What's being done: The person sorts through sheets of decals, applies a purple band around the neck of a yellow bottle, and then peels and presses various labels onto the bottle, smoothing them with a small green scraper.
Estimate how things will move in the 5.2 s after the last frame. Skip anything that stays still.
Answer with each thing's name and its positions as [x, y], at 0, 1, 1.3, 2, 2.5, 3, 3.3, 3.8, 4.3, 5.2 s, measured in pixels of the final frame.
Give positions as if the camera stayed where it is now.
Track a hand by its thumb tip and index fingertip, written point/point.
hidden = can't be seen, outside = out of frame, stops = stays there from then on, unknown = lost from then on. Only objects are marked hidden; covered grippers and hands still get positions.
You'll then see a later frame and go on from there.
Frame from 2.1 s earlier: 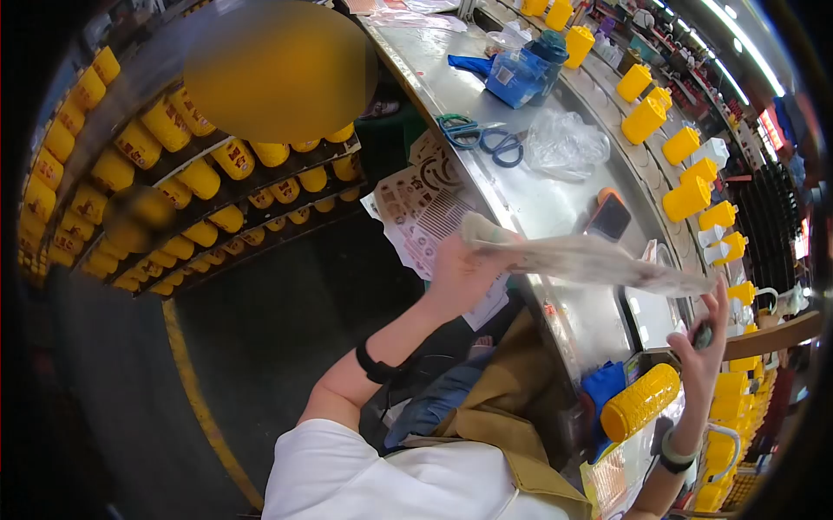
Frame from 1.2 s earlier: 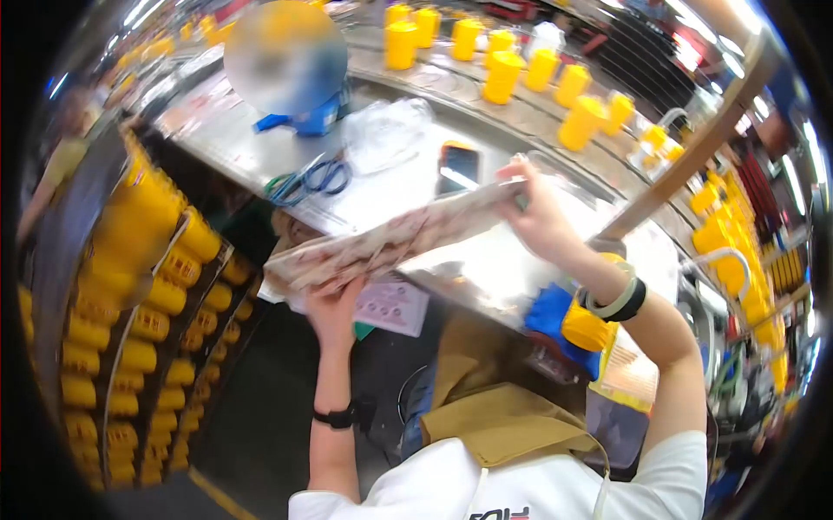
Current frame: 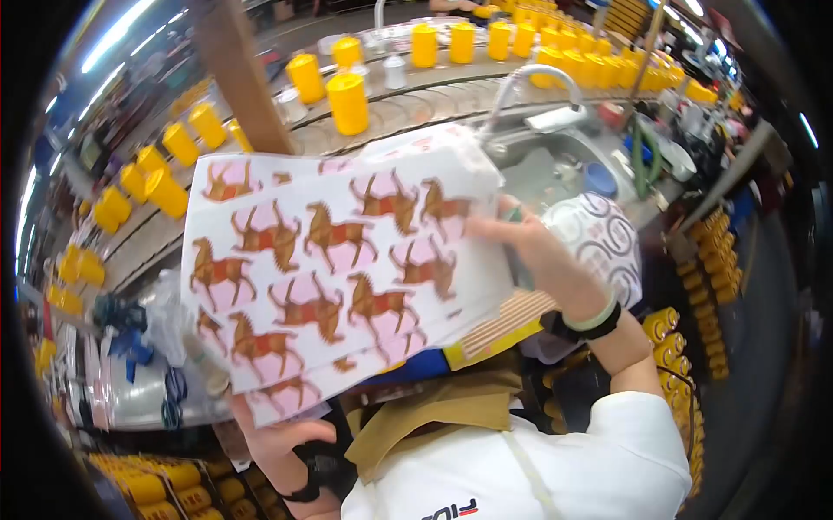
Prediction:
stack of horse decal sheets: [341, 266] [454, 268] [493, 236] [458, 271] [387, 218] [324, 176] [330, 176] [491, 146] [551, 163] [533, 176]
yellow embossed bottle: [359, 346] [359, 346] [359, 346] [359, 346] [359, 346] [359, 346] [359, 346] [359, 346] [359, 346] [362, 314]
small green scraper: [517, 240] [578, 287] [599, 287] [598, 237] [552, 214] [511, 196] [489, 187] [594, 174] [568, 187] [519, 214]
right hand: [471, 223]/[457, 207] [551, 265]/[534, 249] [571, 259]/[555, 242] [583, 236]/[562, 225] [558, 173]/[560, 163] [517, 144]/[517, 136] [482, 196]/[472, 173] [584, 138]/[575, 130] [589, 161]/[593, 154] [498, 223]/[497, 209]

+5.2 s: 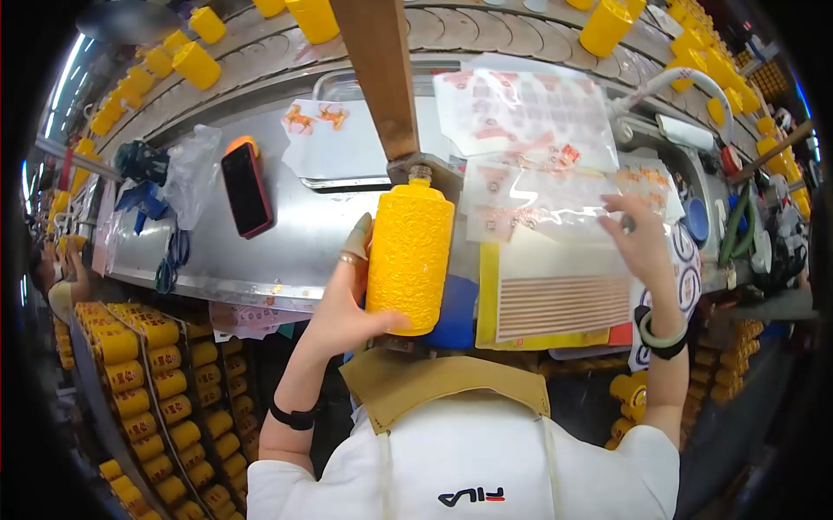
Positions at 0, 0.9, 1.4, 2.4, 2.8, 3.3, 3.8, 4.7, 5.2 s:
yellow embossed bottle: [410, 257] [430, 262] [429, 256] [424, 257] [412, 255] stops
purple band decal: hidden hidden [685, 242] [700, 224] [626, 186] [453, 196] [453, 191] [453, 182] [492, 162]
small green scraper: [627, 224] [652, 258] [673, 253] [705, 246] [642, 226] [515, 167] [555, 184] [494, 221] [519, 220]
left hand: [397, 290]/[362, 217] [427, 251]/[393, 194] [422, 242]/[385, 197] [421, 241]/[385, 194] [395, 241]/[377, 192] [417, 221]/[409, 167] [413, 205]/[414, 182] [396, 208]/[377, 152] [371, 194]/[350, 147]
right hand: [603, 221]/[607, 203] [638, 253]/[642, 245] [696, 241]/[699, 236] [712, 213]/[706, 215] [648, 171]/[632, 175] [466, 176]/[484, 148] [518, 180]/[512, 138] [452, 195]/[446, 200] [492, 176]/[488, 166]

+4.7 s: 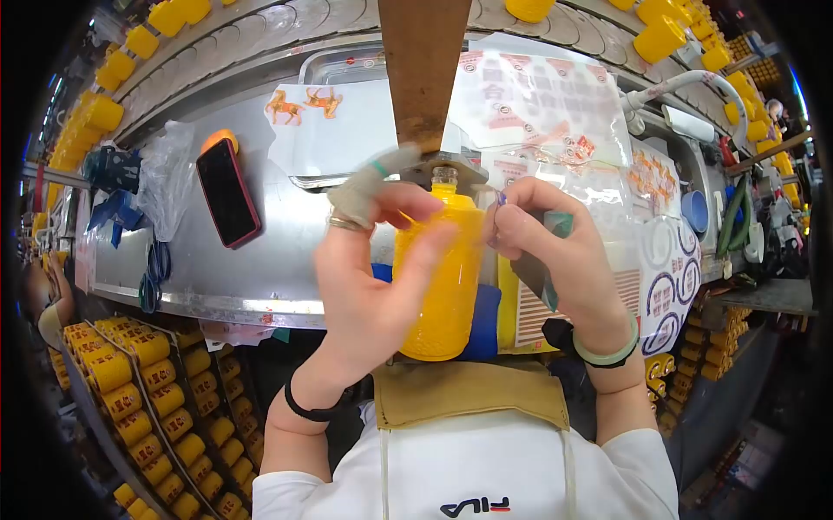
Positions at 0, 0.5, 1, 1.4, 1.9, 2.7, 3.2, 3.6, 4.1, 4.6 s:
purple band decal: [500, 200] [540, 174] [548, 218] [574, 219] [612, 175] [453, 195] [434, 194] [435, 199] [461, 197] [448, 204]
small green scraper: [549, 250] [570, 244] [596, 253] [617, 230] [625, 183] [506, 174] [492, 174] [486, 185] [534, 186] [516, 247]
left hand: [431, 233]/[406, 161] [397, 214]/[365, 152] [491, 277]/[504, 239] [478, 263]/[463, 188] [413, 253]/[389, 177] [464, 264]/[402, 186] [453, 254]/[392, 184] [454, 249]/[409, 186] [462, 259]/[420, 195] [466, 255]/[429, 197]
right hand: [501, 218]/[490, 220] [542, 192]/[534, 177] [537, 266]/[549, 213] [575, 229]/[577, 221] [597, 192]/[605, 179] [468, 188]/[476, 192] [450, 183]/[457, 189] [448, 187]/[458, 185] [499, 177]/[499, 170] [472, 229]/[465, 203]

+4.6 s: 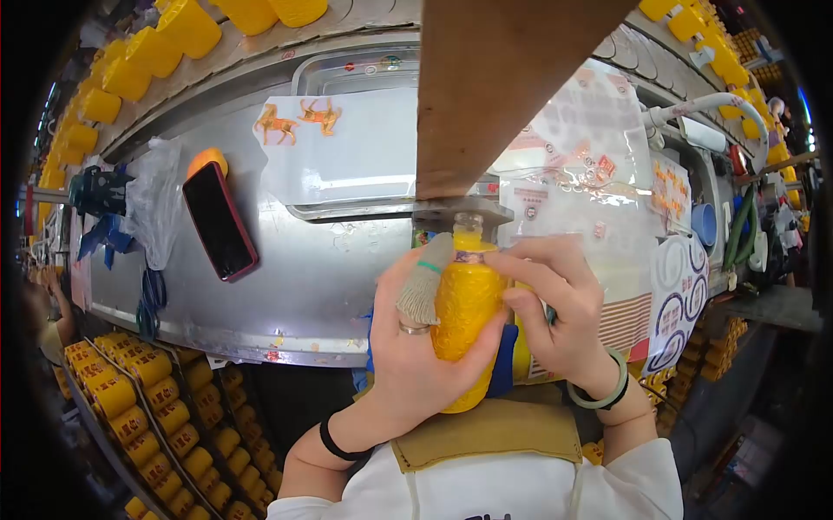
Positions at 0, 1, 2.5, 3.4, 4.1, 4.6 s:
small green scraper: [549, 313] [563, 302] [559, 302] [575, 302] [551, 320] [546, 320]
left hand: [493, 316]/[455, 258] [476, 326]/[454, 255] [487, 330]/[469, 257] [467, 329]/[426, 249] [469, 335]/[442, 259] [470, 335]/[447, 263]
right hand: [501, 290]/[495, 262] [522, 276]/[514, 261] [517, 278]/[508, 262] [528, 275]/[522, 263] [509, 297]/[502, 261] [501, 296]/[500, 260]

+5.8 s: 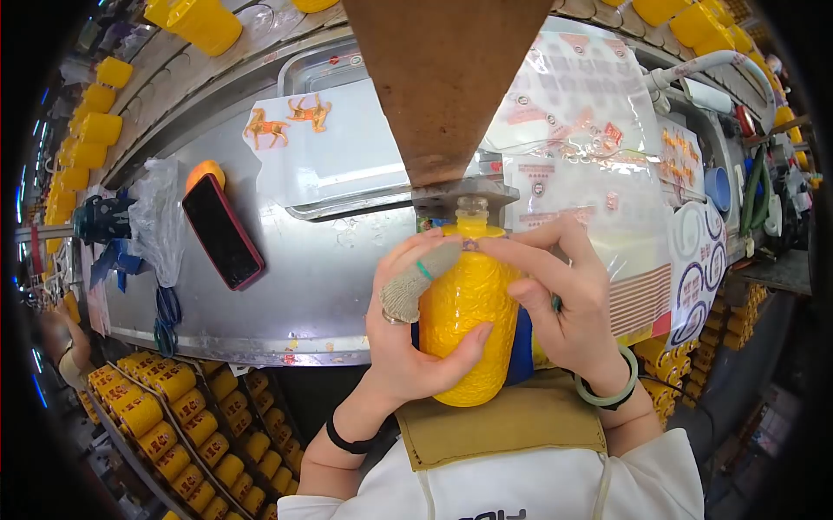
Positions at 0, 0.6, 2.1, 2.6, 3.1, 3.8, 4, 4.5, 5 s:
purple band decal: [470, 244] [471, 244] [491, 240] [472, 236] [491, 236] [492, 235] [488, 231] stops
small green scraper: [556, 302] [555, 299] [516, 388] [513, 372] [508, 384] [513, 401] [508, 403] [504, 414] [512, 413]
right hand: [504, 283]/[491, 245] [507, 280]/[489, 241] [491, 371]/[521, 300] [478, 365]/[526, 281] [503, 365]/[505, 300] [514, 369]/[516, 308] [513, 365]/[509, 305] [499, 386]/[476, 338] [516, 366]/[508, 315]

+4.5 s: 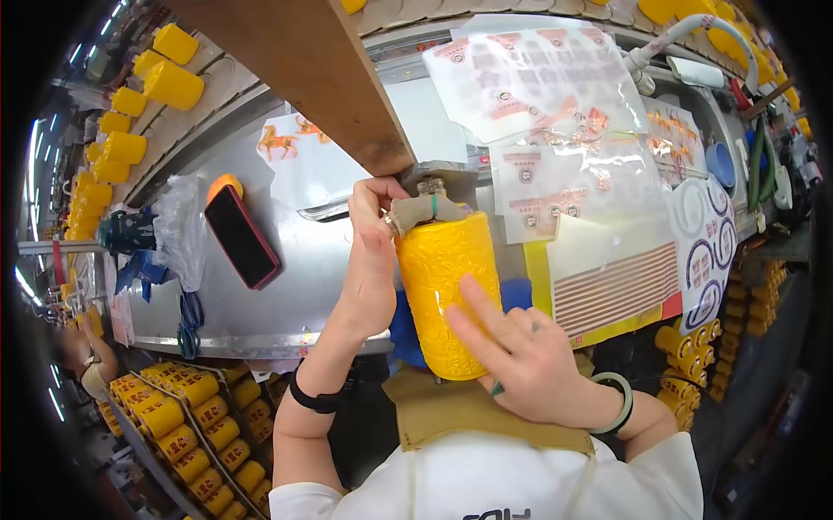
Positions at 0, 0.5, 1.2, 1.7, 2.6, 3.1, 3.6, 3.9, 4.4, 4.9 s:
purple band decal: [463, 208] [458, 208] [455, 210] [454, 207] [454, 207] [455, 206] [435, 211] stops
small green scraper: [497, 387] [504, 386] [498, 377] [499, 369] [505, 360] [503, 369] [517, 359] [616, 274] [624, 235] [626, 308]
thin brown stripe decal: [614, 261] [614, 261] [614, 261] [614, 261] [614, 261] [614, 261] [614, 261] [608, 267] [588, 233] [577, 280]
left hand: [347, 232]/[405, 197] [325, 225]/[401, 200] [332, 223]/[404, 203] [340, 221]/[402, 202] [348, 219]/[396, 204] [349, 220]/[398, 204] [459, 391]/[369, 257] [485, 354]/[414, 276] [483, 353]/[406, 289] [468, 348]/[411, 297]
right hand: [495, 363]/[461, 307] [509, 340]/[492, 285] [503, 346]/[485, 281] [504, 345]/[489, 279] [504, 345]/[492, 279] [510, 342]/[498, 274] [509, 355]/[499, 279] [579, 284]/[592, 257] [598, 241]/[606, 221] [593, 294]/[597, 291]

